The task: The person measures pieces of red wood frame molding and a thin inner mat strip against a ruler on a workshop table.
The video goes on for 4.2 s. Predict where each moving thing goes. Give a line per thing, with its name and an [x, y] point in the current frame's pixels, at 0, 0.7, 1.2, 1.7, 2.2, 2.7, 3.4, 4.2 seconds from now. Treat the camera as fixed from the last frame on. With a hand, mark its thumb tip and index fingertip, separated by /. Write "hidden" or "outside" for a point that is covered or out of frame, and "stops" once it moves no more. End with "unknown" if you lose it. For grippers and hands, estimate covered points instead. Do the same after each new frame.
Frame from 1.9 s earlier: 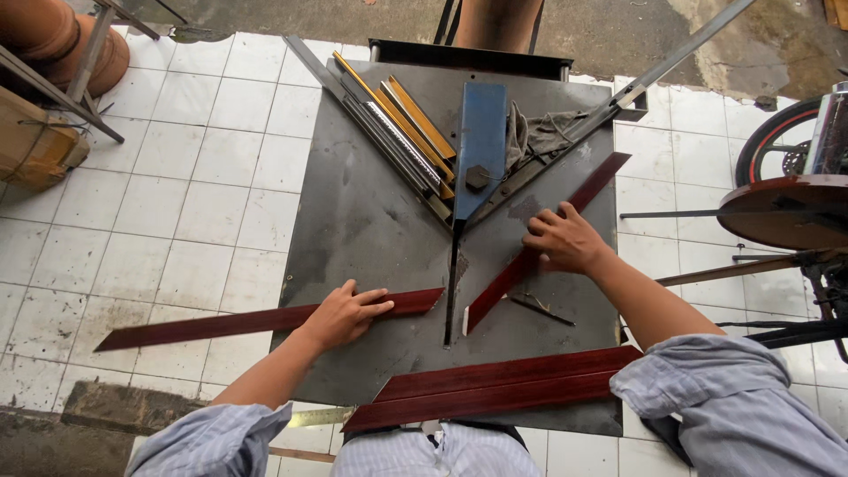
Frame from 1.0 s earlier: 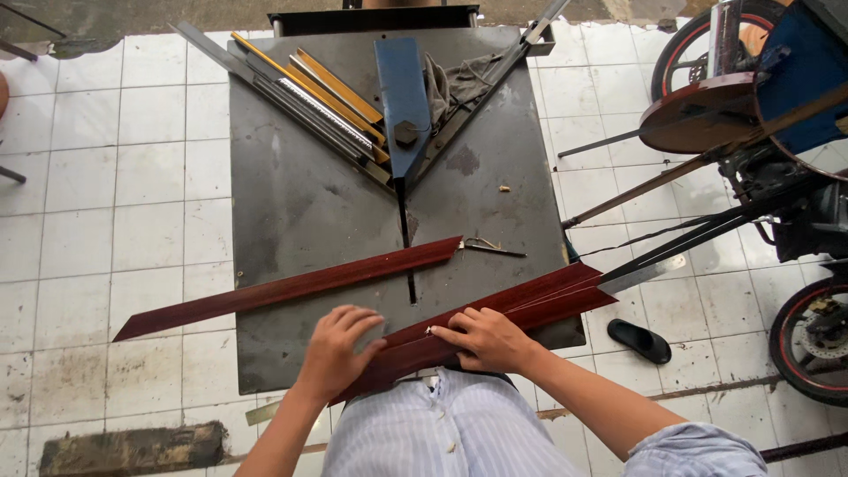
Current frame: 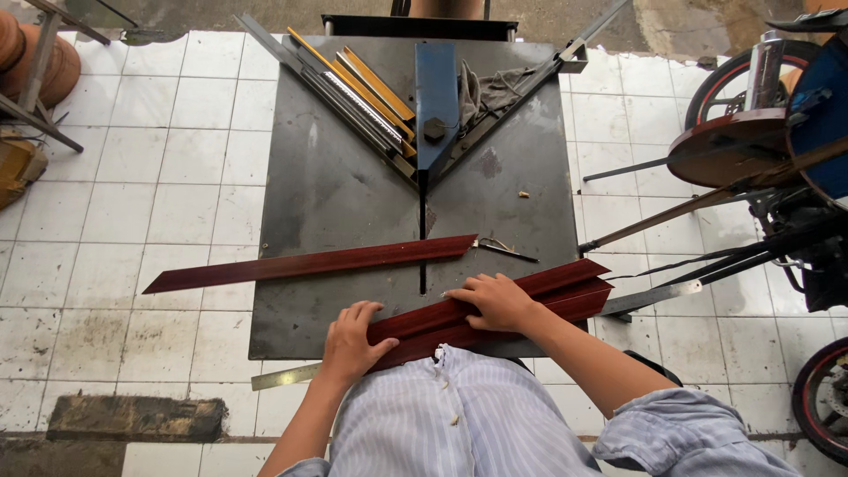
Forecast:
red wood frame molding: [477, 301] [455, 299] [457, 300] [449, 302] [414, 316] stops
red wood frame molding: [484, 318] [454, 316] [456, 312] [451, 313] [416, 324] [407, 324] hidden hidden
red wood frame molding: [464, 339] [464, 339] [477, 337] [607, 248] [462, 246] [363, 230] [335, 163] [350, 140]
left hand: [394, 342]/[380, 310] [350, 333]/[352, 300] [365, 336]/[369, 301] [422, 329]/[430, 287] [377, 335]/[389, 306] [344, 233]/[335, 230] [343, 167]/[320, 165] [385, 180]/[354, 143]
right hand: [471, 319]/[452, 295] [437, 319]/[419, 286] [519, 341]/[511, 317] [648, 277]/[649, 243] [503, 275]/[506, 245] [427, 275]/[426, 240] [435, 272]/[430, 241] [477, 231]/[489, 209]

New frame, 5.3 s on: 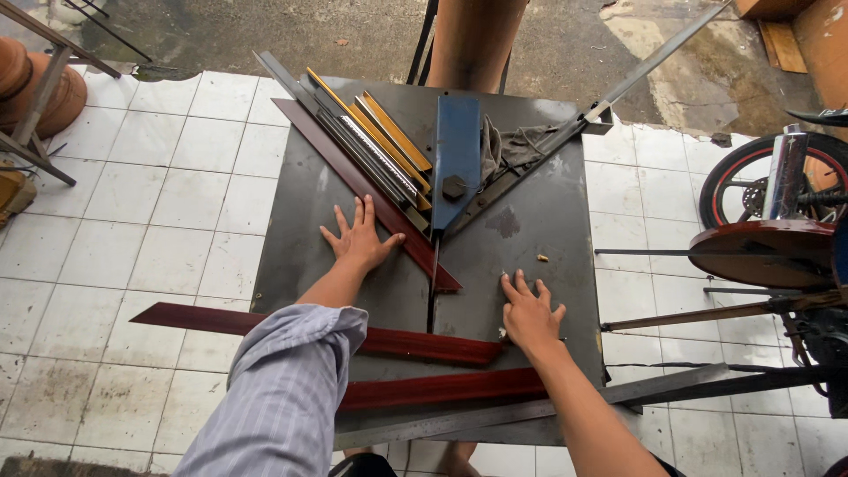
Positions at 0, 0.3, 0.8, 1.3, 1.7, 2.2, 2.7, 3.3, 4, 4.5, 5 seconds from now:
red wood frame molding: [367, 196] [367, 205] [363, 242] [360, 235] [360, 235] [360, 235] [360, 235] [360, 235] [343, 298] [191, 468] outside
long steel ruler: [510, 413] [510, 413] [510, 413] [510, 413] [510, 413] [510, 413] [510, 413] [510, 413] [510, 413] outside outside
small red molding offcut: [448, 282] [448, 282] [448, 282] [554, 325] [645, 326] hidden hidden hidden hidden hidden hidden
left hand: [401, 238]/[367, 198] [400, 248]/[367, 209] [391, 286]/[355, 243] [497, 379]/[484, 414] [668, 377]/[659, 377] [632, 309]/[622, 304] [643, 306]/[629, 285] [401, 324]/[408, 299] [375, 348]/[388, 332] outside/[283, 463] outside
right hand: [514, 308]/[505, 281] [514, 325]/[505, 294] [479, 339]/[481, 333] [554, 340]/[561, 336] [653, 334]/[651, 328] [557, 273]/[558, 275] [567, 275]/[573, 280] [636, 392]/[616, 381] [462, 464]/[469, 459] outside outside

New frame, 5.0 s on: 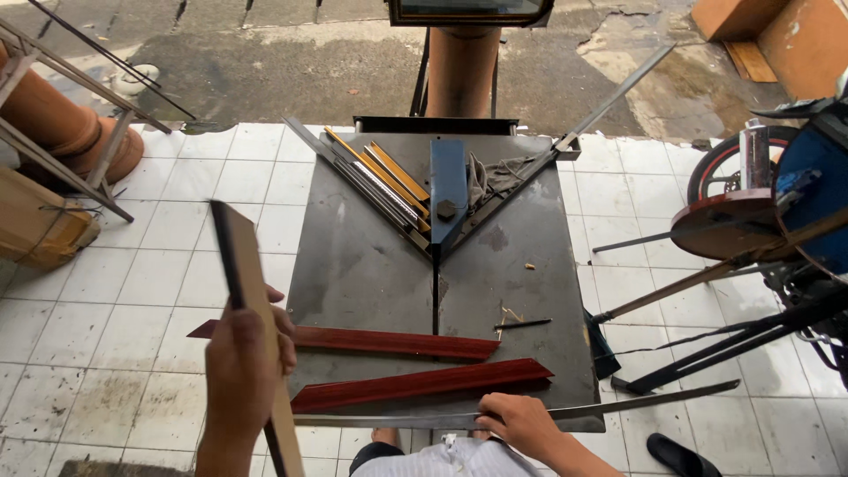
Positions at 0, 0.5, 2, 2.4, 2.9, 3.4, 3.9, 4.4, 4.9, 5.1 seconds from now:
red wood frame molding: [258, 347] [373, 292] [394, 333] [378, 315] [357, 299] [358, 294] stops
long steel ruler: [497, 419] [441, 291] [507, 351] [464, 333] [458, 331] [458, 325] [455, 319] stops
black pen: [523, 323] hidden [499, 319] [501, 334] [508, 339] [506, 337] [497, 331] stops
left hand: [241, 306]/[278, 302] [257, 257]/[294, 227] [274, 320]/[315, 304] [263, 301]/[290, 286] [224, 288]/[264, 269] [223, 280]/[262, 264] [222, 283]/[257, 268] [222, 284]/[258, 269] [213, 288]/[253, 274] [214, 287]/[252, 274]
right hand: [478, 420]/[485, 417] [507, 348]/[508, 340] [469, 324]/[460, 338] [466, 342]/[486, 348] [466, 342]/[476, 351] [463, 337]/[475, 347] [459, 332]/[473, 339] stops

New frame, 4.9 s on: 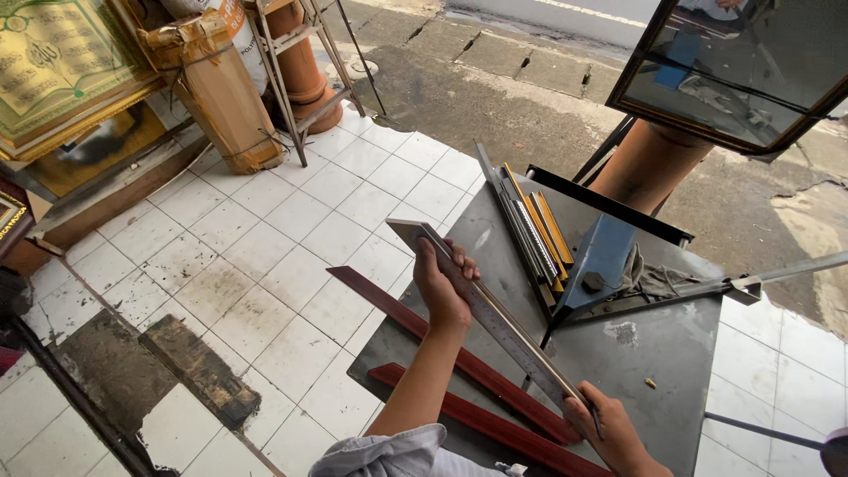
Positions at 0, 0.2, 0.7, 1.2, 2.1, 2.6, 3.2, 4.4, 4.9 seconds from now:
red wood frame molding: [493, 306] [494, 306] [504, 329] [507, 330] [486, 323] [486, 328] [483, 331] stops
long steel ruler: [546, 383] [547, 383] [550, 390] [553, 391] [553, 408] [562, 416] [558, 414] [549, 409] [549, 409]
black pen: [595, 419] [597, 420] [628, 405] [639, 414] [596, 439] [597, 444] [596, 440] [587, 432] [588, 433]
left hand: [422, 241]/[450, 247] [422, 241]/[449, 246] [413, 247]/[441, 251] [417, 249]/[443, 251] [406, 259]/[432, 260] [403, 263]/[435, 264] [399, 267]/[425, 268] [392, 266]/[418, 268] [392, 267]/[418, 269]
right hand: [570, 398]/[580, 414] [570, 398]/[578, 412] [609, 384]/[653, 345] [617, 374]/[611, 392] [566, 422]/[575, 419] [565, 421]/[576, 428] [566, 417]/[575, 427] [556, 413]/[573, 425] [557, 413]/[575, 426]

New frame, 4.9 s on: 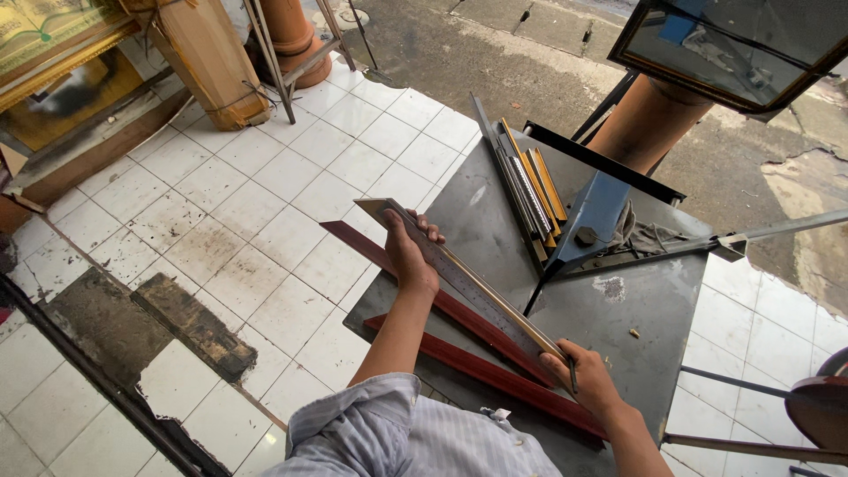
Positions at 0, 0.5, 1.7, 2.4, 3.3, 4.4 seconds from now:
left hand: [387, 212]/[413, 215] [387, 211]/[413, 215] [376, 209]/[413, 212] [393, 211]/[402, 214] [383, 209]/[405, 221] [377, 205]/[392, 213]

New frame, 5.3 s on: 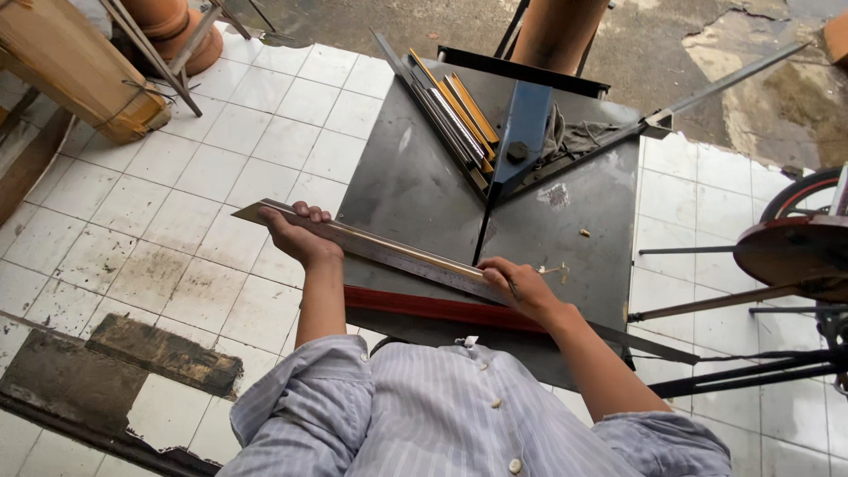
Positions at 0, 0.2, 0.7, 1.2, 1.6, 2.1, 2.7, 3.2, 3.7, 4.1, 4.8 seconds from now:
red wood frame molding: [384, 246] [383, 251] [388, 266] [377, 273] [369, 277] [370, 276] [369, 274] [366, 274] [370, 275] [368, 273] [368, 269]
long steel ruler: [477, 286] [475, 287] [475, 299] [463, 302] [459, 307] [457, 303] [454, 309] [453, 306] [460, 301] [456, 300] [454, 297]
black pen: [513, 288] [522, 295] [526, 315] [519, 310] [509, 293] [497, 272] [483, 319] stops
left hand: [264, 206]/[272, 197] [259, 211]/[276, 209] [256, 231]/[271, 226] [255, 242]/[265, 234] [255, 246]/[270, 240] [253, 246]/[269, 239] [248, 242]/[261, 238] [247, 242]/[256, 236] [245, 245]/[269, 243] [248, 246]/[270, 245] [249, 240]/[271, 237]
right hand: [483, 271]/[479, 266] [491, 290]/[493, 269] [500, 320]/[494, 294] [495, 323]/[491, 299] [512, 270]/[495, 257] [455, 260]/[454, 272] [444, 297]/[441, 293] [442, 310]/[443, 293] stops

